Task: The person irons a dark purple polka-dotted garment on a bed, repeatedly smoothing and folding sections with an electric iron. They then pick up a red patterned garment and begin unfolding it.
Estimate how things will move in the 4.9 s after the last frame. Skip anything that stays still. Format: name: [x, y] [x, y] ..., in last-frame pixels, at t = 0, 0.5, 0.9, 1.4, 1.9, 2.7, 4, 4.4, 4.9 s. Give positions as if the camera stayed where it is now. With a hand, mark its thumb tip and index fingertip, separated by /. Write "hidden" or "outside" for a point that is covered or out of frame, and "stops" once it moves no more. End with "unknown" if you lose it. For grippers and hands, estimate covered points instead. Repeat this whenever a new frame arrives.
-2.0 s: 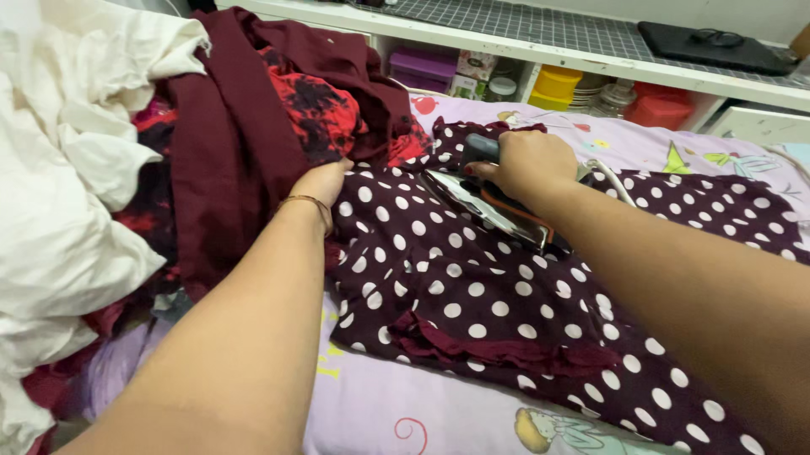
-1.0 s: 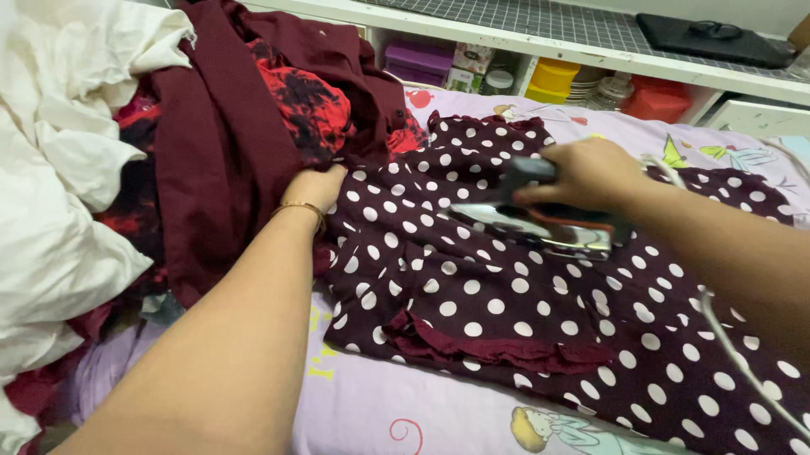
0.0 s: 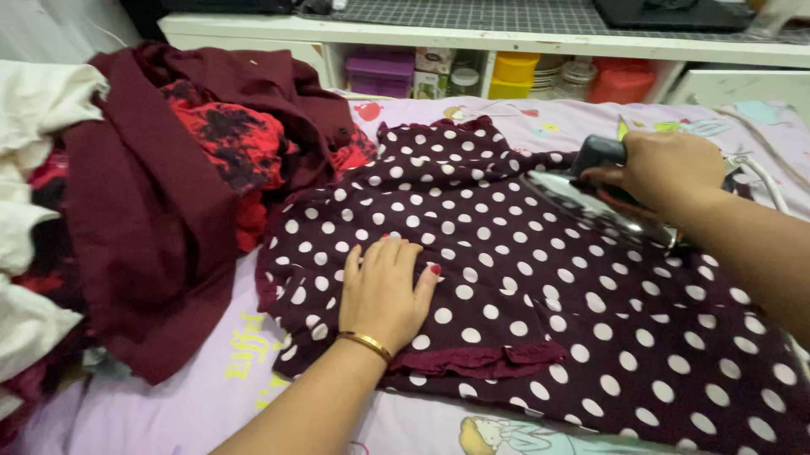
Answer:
electric iron: [615, 196] [629, 216] [617, 186] [757, 196] [783, 219] [729, 190] [652, 197] [631, 230] [557, 230]
left hand: [433, 271]/[414, 251] [439, 271]/[422, 252] [448, 268]/[433, 250] [437, 269]/[423, 252] [438, 267]/[424, 251] [437, 265]/[425, 251] [436, 268]/[424, 256] [433, 263]/[421, 254] [449, 285]/[406, 234]
right hand: [584, 184]/[638, 167] [587, 197]/[639, 187] [574, 166]/[623, 162] [706, 171]/[752, 174] [737, 176]/[776, 196] [704, 145]/[735, 159] [641, 164]/[660, 163] [635, 206]/[634, 187] [563, 210]/[541, 191]

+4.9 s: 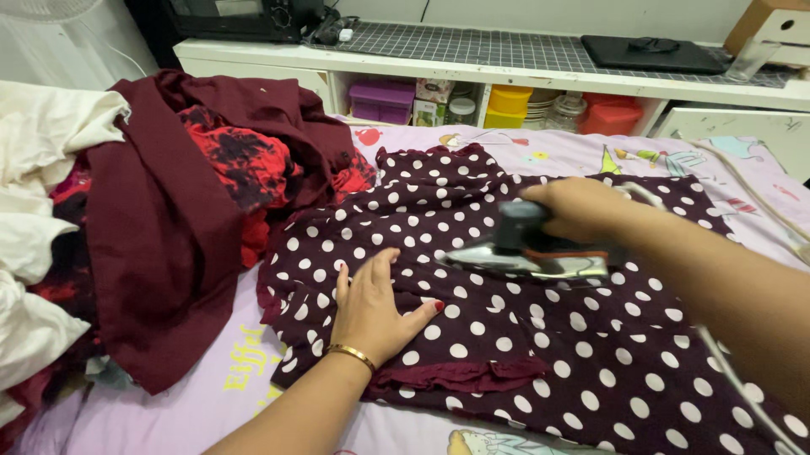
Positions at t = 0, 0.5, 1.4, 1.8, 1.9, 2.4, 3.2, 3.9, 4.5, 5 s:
electric iron: [534, 249] [540, 279] [750, 288] outside stops
dark purple polka-dot garment: [519, 297] [519, 297] [532, 303] [537, 298] [539, 292] [511, 279] [547, 324] [545, 346] [538, 370] [516, 346]
left hand: [435, 301]/[394, 252] [401, 372]/[377, 355] [408, 411]/[403, 399] [444, 286]/[429, 281] [427, 251]/[416, 237] [422, 200]/[395, 190] [368, 239]/[354, 234] [358, 314]/[340, 317] [371, 327]/[359, 314] [373, 244]/[374, 244]
right hand: [545, 230]/[524, 212] [553, 253]/[529, 234] unknown

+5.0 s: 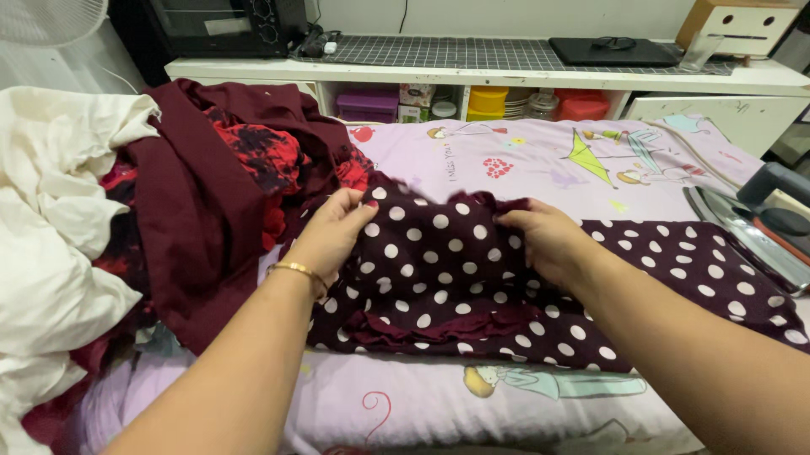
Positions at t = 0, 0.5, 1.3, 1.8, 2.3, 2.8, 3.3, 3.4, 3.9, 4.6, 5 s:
electric iron: [764, 227] [764, 227] [764, 227] [764, 227] [755, 187] [492, 272] [444, 240] [459, 246] [442, 242] [430, 241] [522, 257]
dark purple polka-dot garment: [506, 284] [512, 282] [523, 284] [530, 284] [530, 284] [504, 315] [479, 304] [482, 308] [476, 297] [469, 301] [482, 295]
left hand: [380, 214]/[379, 216] [381, 269]/[385, 257] [453, 287]/[472, 263] [447, 291]/[459, 242] [389, 271]/[361, 251] [376, 284]/[355, 274] [363, 277]/[354, 281] [360, 274]/[354, 281] [356, 274]/[349, 282] [352, 278]/[347, 288] [351, 279]/[345, 287]
right hand: [501, 226]/[498, 223] [514, 255]/[516, 242] [496, 233]/[503, 216] unknown

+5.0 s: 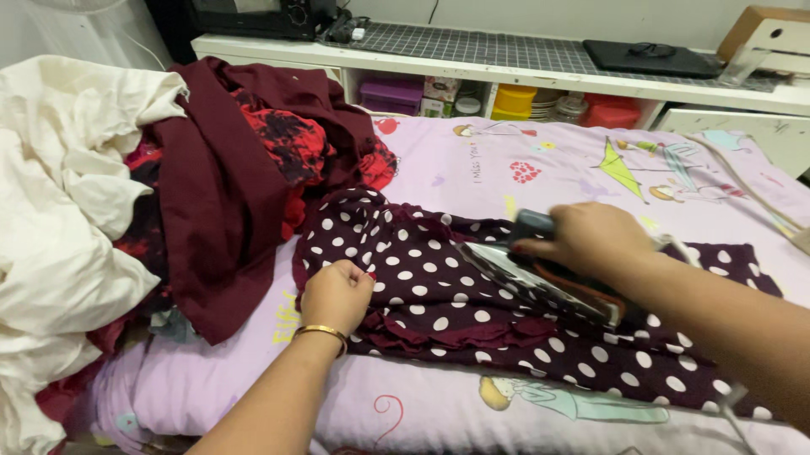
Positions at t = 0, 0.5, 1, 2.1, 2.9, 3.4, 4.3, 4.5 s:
electric iron: [554, 276] [494, 259] [681, 314] [770, 306] outside stops
dark purple polka-dot garment: [506, 310] [510, 312] [548, 304] [548, 304] [553, 301] [549, 323] [558, 257] [547, 270]
left hand: [370, 279]/[363, 287] [370, 280]/[363, 289] [452, 281]/[438, 256] [455, 296]/[421, 247] [430, 276]/[418, 193] [407, 291]/[410, 263] [399, 285]/[398, 241] [371, 300]/[370, 277]
right hand: [512, 251]/[559, 243] [464, 239]/[509, 229] [629, 273]/[688, 281] [733, 254]/[793, 273] [752, 275]/[726, 227] [708, 327]/[676, 309] [719, 334]/[714, 299] [746, 360]/[741, 332]

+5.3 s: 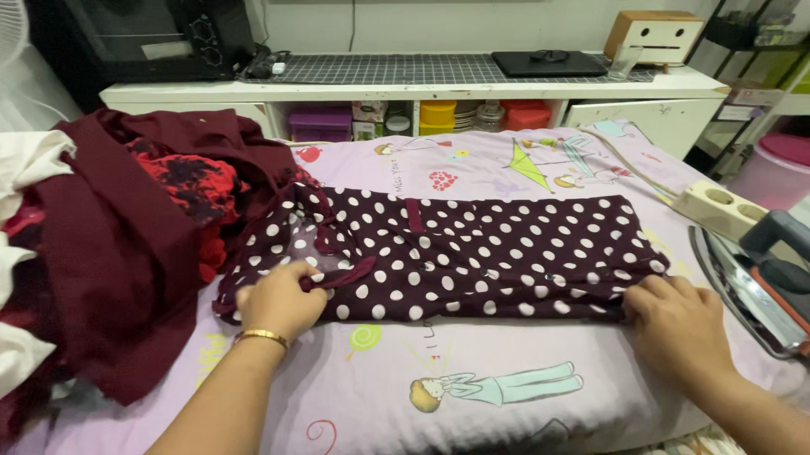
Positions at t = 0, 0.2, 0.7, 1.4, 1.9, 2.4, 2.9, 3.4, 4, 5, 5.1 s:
electric iron: [763, 281] [763, 281] [763, 281] [763, 281] [763, 281] [763, 281] [763, 281] [763, 281] [763, 281] [704, 264] [645, 275]
dark purple polka-dot garment: [456, 257] [455, 254] [460, 257] [456, 252] [441, 243] [440, 250] [437, 248] [434, 236] [449, 239] [457, 257] [458, 258]
left hand: [325, 290]/[316, 267] [388, 283]/[390, 268] [391, 259]/[357, 248] [382, 227]/[370, 225] [467, 301]/[453, 262] [485, 323]/[473, 275] [484, 323]/[473, 275] [473, 298]/[464, 261] [441, 293]/[438, 255] [297, 316]/[268, 293] [290, 319]/[272, 296]
right hand: [637, 317]/[629, 313] [635, 321]/[631, 308] [624, 254]/[632, 250] [635, 215]/[647, 210] [587, 238]/[594, 234] [500, 211]/[499, 209] [458, 203]/[453, 203] [469, 190]/[468, 175] [605, 249]/[603, 238] [719, 236]/[700, 212] [672, 243]/[654, 218]

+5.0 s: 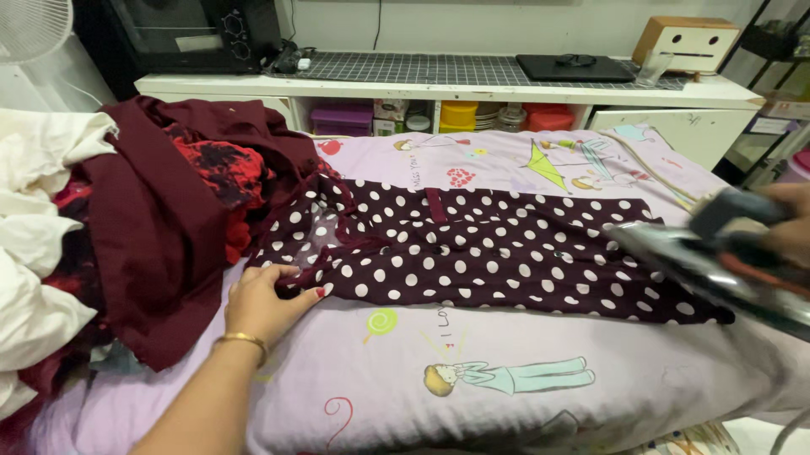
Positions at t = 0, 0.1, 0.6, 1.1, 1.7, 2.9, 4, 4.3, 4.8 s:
electric iron: [721, 268] [661, 275] [491, 293] [529, 292] [469, 296] [649, 300] [649, 312] stops
dark purple polka-dot garment: [475, 250] [476, 251] [458, 238] [459, 240] [474, 225] [467, 247] [458, 254] stops
left hand: [320, 297]/[293, 274] [312, 299]/[296, 277] [269, 283]/[264, 274] [261, 275]/[254, 271] [298, 284]/[283, 252] [391, 284]/[379, 265] stops
right hand: [740, 244]/[722, 219] [690, 247]/[673, 223] [511, 269]/[498, 249] [544, 270]/[534, 252] [484, 272]/[479, 260] [660, 279]/[642, 263] [655, 249]/[658, 244] [658, 250]/[661, 246] [662, 262]/[653, 254]

